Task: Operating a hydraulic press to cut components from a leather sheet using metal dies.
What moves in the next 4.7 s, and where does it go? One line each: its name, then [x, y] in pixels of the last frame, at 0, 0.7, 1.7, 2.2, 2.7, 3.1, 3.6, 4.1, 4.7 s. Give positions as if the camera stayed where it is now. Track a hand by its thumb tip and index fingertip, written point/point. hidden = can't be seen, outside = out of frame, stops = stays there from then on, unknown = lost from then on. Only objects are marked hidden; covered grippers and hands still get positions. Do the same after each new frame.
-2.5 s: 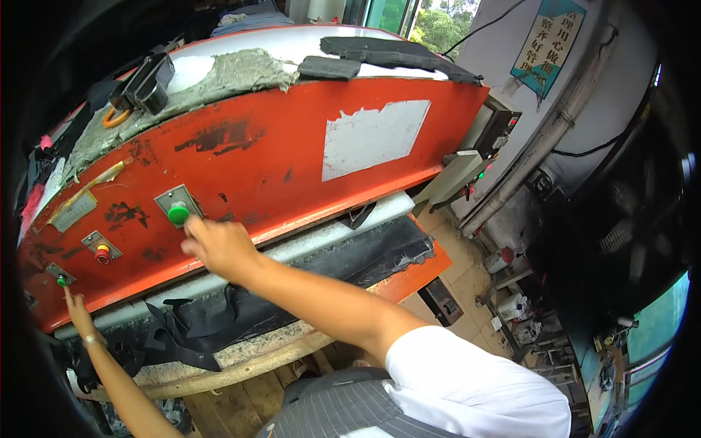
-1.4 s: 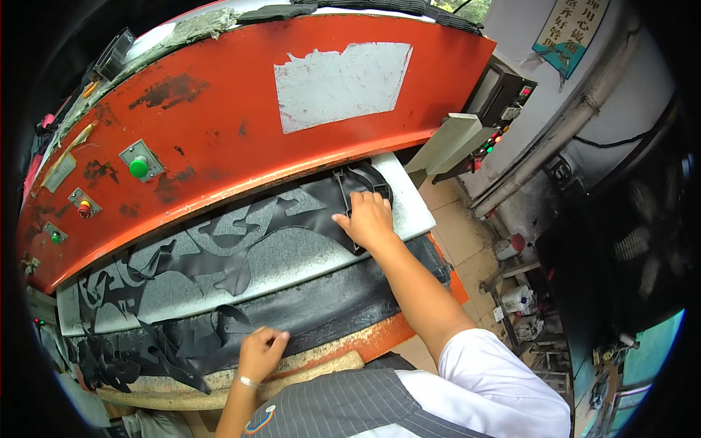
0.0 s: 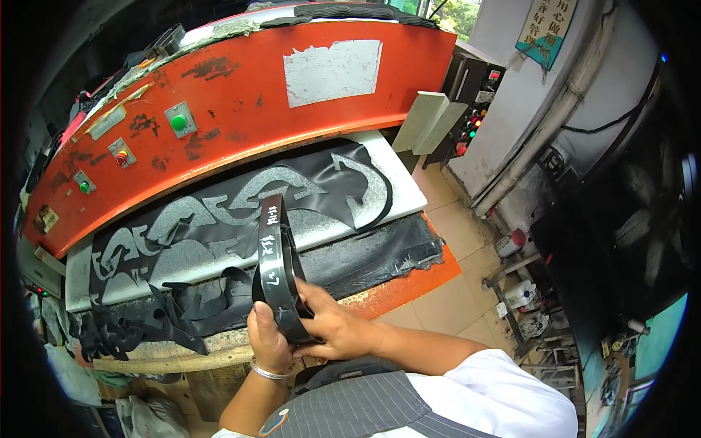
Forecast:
curved metal cutting die: [280, 268] [408, 173] [328, 162] [330, 154] [336, 154] [334, 155] stops
black leather sheet with cutouts: [235, 214] [249, 221] [253, 232] [253, 232] [253, 232] [253, 222] [263, 209] [280, 182] [280, 182]
left hand: [253, 300]/[287, 289] [350, 236]/[353, 220] [353, 234]/[357, 226] [354, 231]/[357, 224] [322, 197]/[319, 185] [324, 189]/[320, 179] [321, 191]/[317, 182] [326, 191]/[320, 181] [329, 192]/[320, 181]
right hand: [298, 357]/[285, 321] [419, 226]/[418, 214] [332, 205]/[336, 199] [324, 184]/[330, 178] [362, 195]/[367, 165] [358, 192]/[352, 172] [367, 191]/[364, 181] [366, 186]/[358, 162] [368, 184]/[362, 158]

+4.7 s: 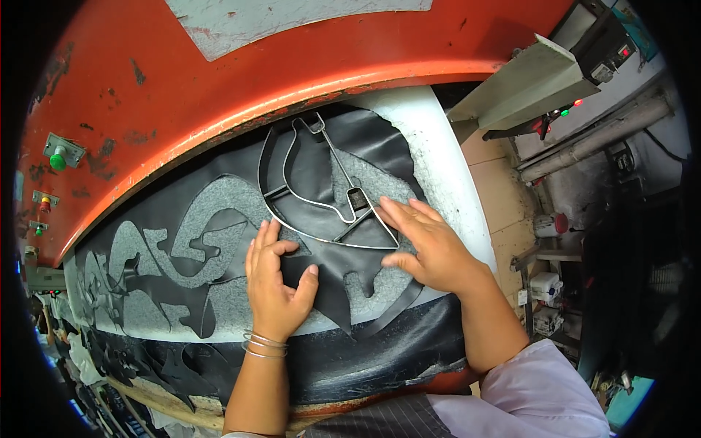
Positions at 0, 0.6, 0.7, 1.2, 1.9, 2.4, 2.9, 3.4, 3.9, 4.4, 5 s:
curved metal cutting die: [318, 186] [309, 193] [309, 192] [329, 192] [311, 183] [328, 184] [327, 186] [327, 187] [327, 187] [337, 193] [493, 227]
black leather sheet with cutouts: [225, 232] [225, 232] [225, 232] [225, 232] [225, 232] [225, 232] [225, 232] [231, 225] [218, 245] [197, 270] [214, 256]
left hand: [309, 269]/[292, 250] [303, 274]/[289, 252] [305, 273]/[289, 253] [321, 277]/[302, 258] [321, 271]/[303, 244] [325, 278]/[302, 261] [322, 274]/[300, 258] [348, 335]/[341, 313] [345, 335]/[353, 322] [329, 353]/[325, 321] [352, 251]/[329, 198]
right hand: [386, 260]/[380, 203] [392, 268]/[383, 228] [394, 266]/[384, 229] [400, 268]/[386, 233] [398, 248]/[384, 216] [400, 265]/[385, 226] [391, 267]/[384, 222] [429, 210]/[451, 179] [404, 242]/[417, 202] [372, 274]/[375, 241] [489, 311]/[512, 290]

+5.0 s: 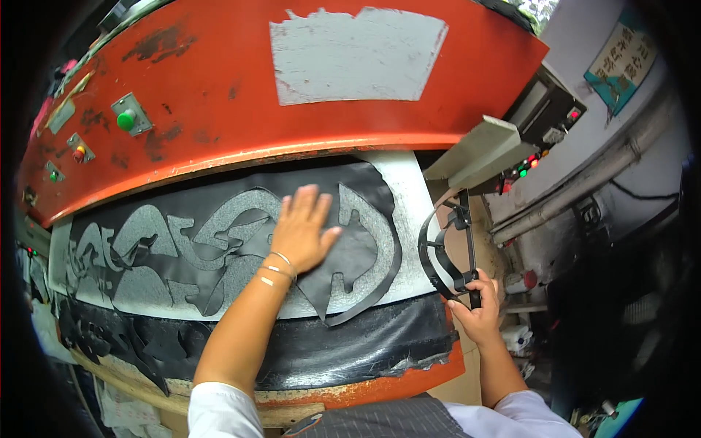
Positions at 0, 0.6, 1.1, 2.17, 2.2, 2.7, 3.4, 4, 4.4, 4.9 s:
curved metal cutting die: [451, 247] [407, 244] [326, 216] [328, 201] [327, 200] [333, 204] [323, 193] [326, 190] stops
left hand: [347, 245]/[335, 207] [329, 273]/[321, 243] [327, 276]/[311, 247] [297, 231]/[289, 207] [296, 231]/[288, 208] [300, 235]/[297, 215] [290, 238]/[288, 222] [296, 236]/[289, 222] stops
right hand: [448, 305]/[466, 286] [418, 308]/[430, 274] [340, 274]/[346, 238] [365, 259]/[373, 221] [366, 259]/[371, 223] [370, 268]/[371, 234] [371, 250]/[369, 220] [379, 242]/[370, 221] stops

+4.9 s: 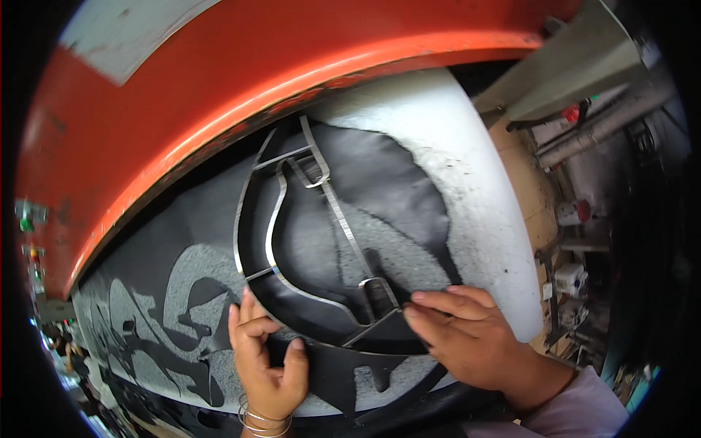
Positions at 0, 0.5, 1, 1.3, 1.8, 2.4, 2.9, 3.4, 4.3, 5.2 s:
curved metal cutting die: [312, 243] [313, 261] [321, 300] [328, 314] [332, 355] hidden hidden hidden outside hidden
sliding press table with white cutting board: [235, 389] [235, 389] [235, 389] [235, 389] [235, 389] [235, 389] [208, 360] [242, 334] [252, 326] [252, 326]
left hand: [295, 342]/[277, 326] [299, 344]/[283, 326] [293, 346]/[281, 335] [295, 347]/[282, 333] [207, 371]/[177, 345] [60, 341]/[57, 343] outside outside [333, 430]/[307, 385] outside
right hand: [431, 341]/[411, 312] [421, 354]/[415, 313] [426, 360]/[422, 311] [422, 354]/[414, 315] [419, 395]/[430, 366] unknown

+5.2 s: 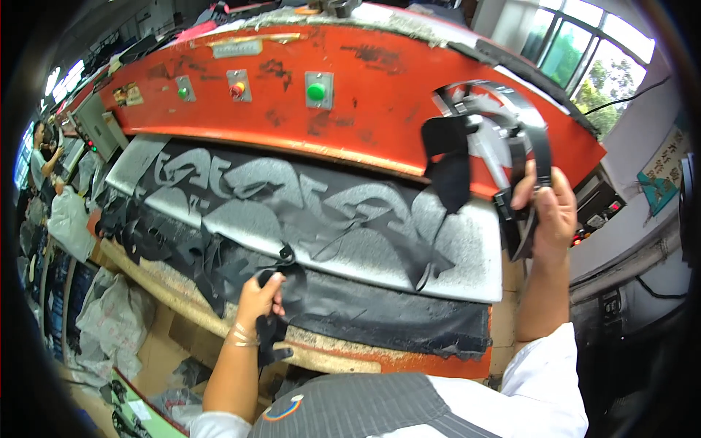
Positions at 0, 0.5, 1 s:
curved metal cutting die: [498, 159] [420, 177] [479, 17]
curved black leather cut piece: [447, 159] [357, 210] [229, 263]
narrow black leather strip: [274, 301] [386, 282] [285, 284]
left hand: [275, 269]/[280, 276] [358, 226]/[354, 226] [220, 255]/[200, 251]
right hand: [543, 192]/[524, 185] [483, 227]/[467, 210] [496, 21]/[509, 22]

